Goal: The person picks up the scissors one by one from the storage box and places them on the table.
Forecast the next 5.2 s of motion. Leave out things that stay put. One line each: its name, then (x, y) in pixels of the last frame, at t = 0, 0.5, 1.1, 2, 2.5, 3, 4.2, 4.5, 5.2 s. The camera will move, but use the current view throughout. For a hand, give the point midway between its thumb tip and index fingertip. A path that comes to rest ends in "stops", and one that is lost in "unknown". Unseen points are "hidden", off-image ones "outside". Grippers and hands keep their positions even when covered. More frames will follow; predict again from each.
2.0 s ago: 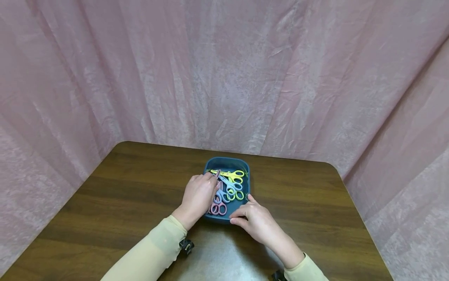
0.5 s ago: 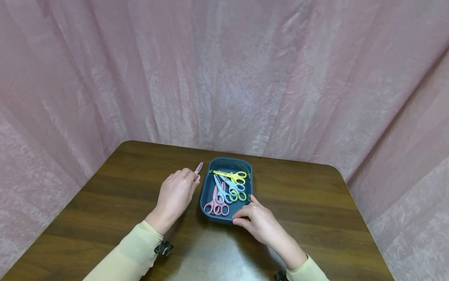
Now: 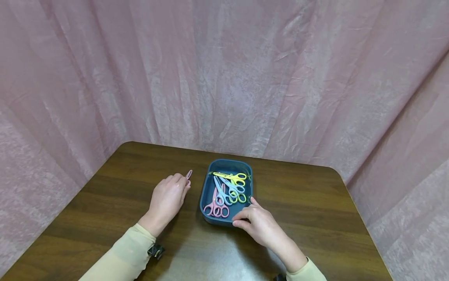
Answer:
pink craft scissors: (187, 179) (184, 182) (183, 184) (183, 185) (182, 188) (182, 189) (167, 179) (163, 176) (153, 170)
left hand: (186, 183) (183, 187) (182, 197) (183, 199) (185, 202) (185, 207) (174, 196) (170, 192) (162, 184)

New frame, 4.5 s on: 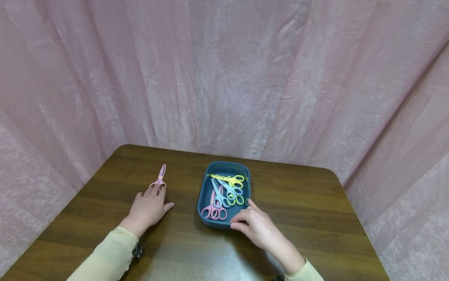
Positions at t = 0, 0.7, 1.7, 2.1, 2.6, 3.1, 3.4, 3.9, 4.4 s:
pink craft scissors: (160, 179) (151, 172) (136, 166) (131, 164) (127, 162) stops
left hand: (168, 194) (159, 187) (145, 177) (140, 175) (137, 172) (137, 171) (136, 171) (139, 167) (150, 165)

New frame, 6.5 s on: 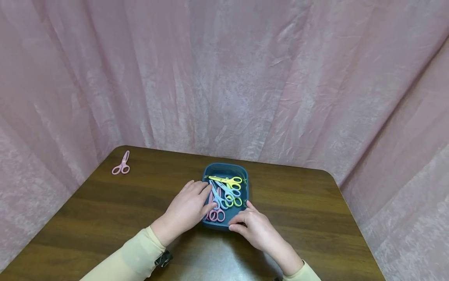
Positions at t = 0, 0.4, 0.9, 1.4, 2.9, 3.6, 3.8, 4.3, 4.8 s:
left hand: (212, 195) (216, 198) (219, 199) (220, 199) (221, 204) stops

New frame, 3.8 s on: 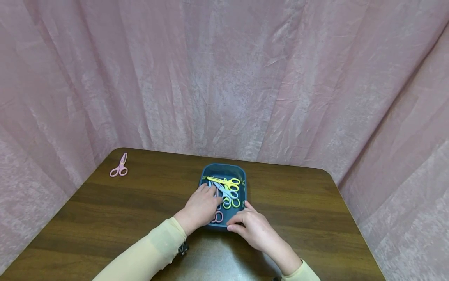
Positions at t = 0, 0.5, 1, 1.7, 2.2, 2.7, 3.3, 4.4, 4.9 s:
light blue craft scissors: (215, 194) (214, 190) (215, 193) (215, 193) (215, 190) (217, 189) hidden (204, 193) (195, 191)
left hand: (218, 205) (220, 205) (219, 204) (219, 206) (216, 202) (215, 200) (214, 197) (200, 198) (192, 196)

